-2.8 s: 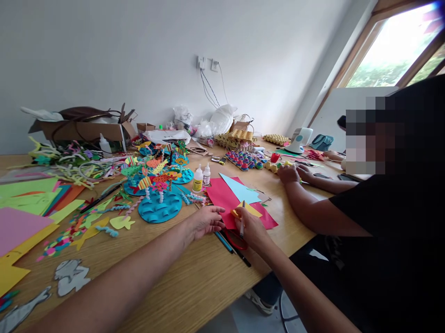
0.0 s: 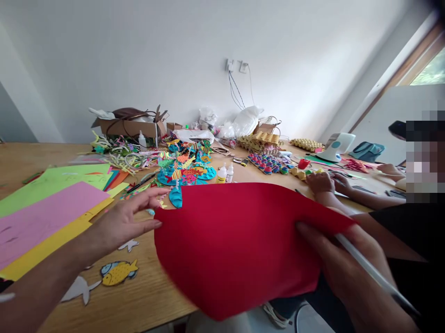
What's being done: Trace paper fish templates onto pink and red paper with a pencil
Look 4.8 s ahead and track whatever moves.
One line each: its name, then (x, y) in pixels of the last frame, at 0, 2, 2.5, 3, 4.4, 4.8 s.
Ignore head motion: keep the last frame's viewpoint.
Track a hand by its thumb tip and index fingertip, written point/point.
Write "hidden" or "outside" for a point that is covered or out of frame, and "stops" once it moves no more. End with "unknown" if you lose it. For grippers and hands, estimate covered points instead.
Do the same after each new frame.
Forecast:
red paper sheet: (240, 242) (210, 259) (209, 257) (208, 253) (202, 237) (202, 237)
translucent pen with black ends: (372, 270) (250, 241) (257, 240) (252, 246) (230, 276) (231, 277)
right hand: (299, 228)/(292, 210) (237, 229)/(238, 228) (239, 231)/(241, 226) (239, 234)/(236, 227) (217, 262)/(209, 258) (220, 262)/(212, 262)

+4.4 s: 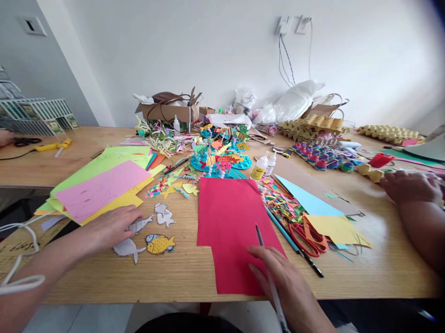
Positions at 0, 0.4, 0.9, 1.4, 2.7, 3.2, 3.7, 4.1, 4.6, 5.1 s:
translucent pen with black ends: (272, 280) (273, 282) (296, 290) (286, 308) (251, 309) (253, 300) (253, 297) (253, 295) (256, 302) (251, 307)
slim white striped paper fish template: (138, 226) (137, 225) (206, 244) (251, 268) (234, 264) (234, 264) (234, 262) stops
right hand: (256, 260)/(246, 254) (259, 261)/(249, 258) (265, 262)/(260, 250) (260, 282)/(256, 274) (232, 287)/(228, 283) (232, 288)/(227, 275) (234, 285)/(229, 275) (235, 284)/(229, 275) (235, 283)/(229, 275) (235, 280)/(226, 272)

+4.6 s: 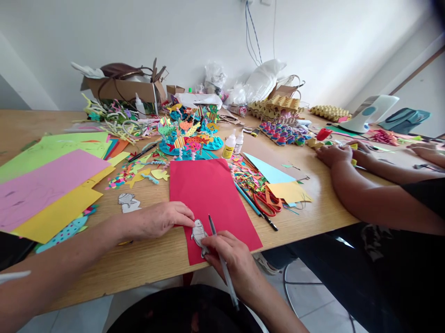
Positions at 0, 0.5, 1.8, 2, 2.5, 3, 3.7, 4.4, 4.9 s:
translucent pen with black ends: (223, 263) (218, 267) (215, 240) (216, 237) (217, 237) (218, 236) (224, 214) (210, 217) (209, 218)
left hand: (182, 219)/(197, 232) (177, 226)/(199, 234) (179, 229)/(192, 233) (177, 231)/(189, 239) (189, 257)/(203, 254) (194, 261)/(208, 251) (197, 261)/(206, 248) stops
right hand: (206, 252)/(200, 247) (205, 250)/(196, 245) (202, 236)/(198, 234) (203, 235)/(198, 232) (204, 235)/(200, 233) (205, 231)/(199, 232) (198, 221)/(196, 225) (198, 237)/(194, 235) (198, 238)/(194, 237)

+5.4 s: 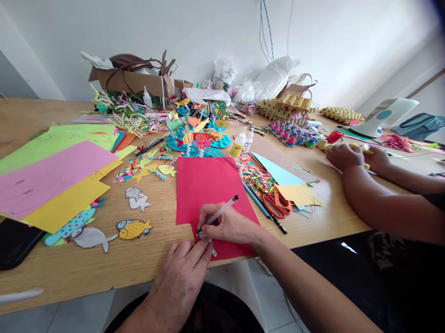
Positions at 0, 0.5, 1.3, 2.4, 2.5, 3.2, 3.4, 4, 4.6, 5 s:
translucent pen with black ends: (218, 214) (218, 211) (221, 208) (225, 206) (226, 207) (232, 217) (234, 220) (237, 232) (243, 236) (245, 240)
right hand: (207, 232)/(203, 230) (207, 229)/(205, 227) (208, 221)/(207, 220) (209, 218)/(208, 216) (210, 217)/(209, 217) (213, 221)/(214, 223) (215, 223)/(215, 226) (217, 232)/(217, 237) (222, 236)/(222, 241) (224, 240)/(224, 244)

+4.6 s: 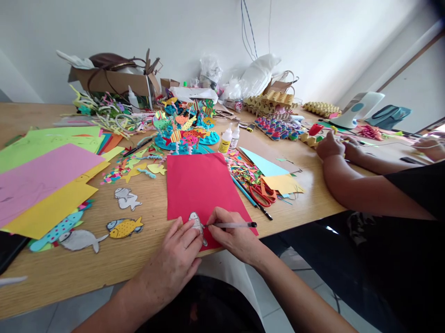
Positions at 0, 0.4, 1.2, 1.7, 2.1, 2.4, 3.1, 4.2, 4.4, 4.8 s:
translucent pen with black ends: (231, 225) (233, 228) (229, 223) (229, 224) (229, 226) (231, 230) (235, 240) (241, 247) (241, 247) (237, 246)
right hand: (211, 227)/(211, 231) (214, 230)/(213, 233) (210, 229)/(210, 232) (211, 229)/(211, 232) (211, 230)/(210, 233) (212, 233)/(211, 237) (213, 242)/(212, 245) (218, 250)/(217, 255) stops

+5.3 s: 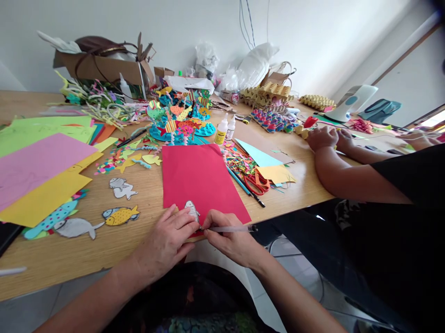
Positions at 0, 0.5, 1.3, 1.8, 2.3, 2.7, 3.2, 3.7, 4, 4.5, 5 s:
translucent pen with black ends: (229, 228) (230, 230) (228, 234) (226, 233) (224, 227) (223, 226) (221, 221) (220, 219) (232, 219) (222, 226) (228, 215)
left hand: (188, 235)/(200, 229) (185, 229)/(200, 230) (189, 225)/(198, 227) (188, 226)/(197, 227) (186, 228)/(198, 226) (184, 229)/(196, 222) (182, 229)/(196, 220) (182, 230)/(195, 217) (181, 227)/(196, 216) (178, 222)/(196, 218) (182, 208)/(192, 219)
right hand: (208, 232)/(207, 236) (209, 232)/(208, 237) (207, 235)/(205, 238) (206, 236)/(203, 239) (203, 231)/(202, 234) (203, 233)/(200, 235) (203, 227)/(202, 229) (200, 225)/(201, 227) (207, 210)/(206, 212) (200, 212)/(199, 215) (202, 214)/(201, 217)

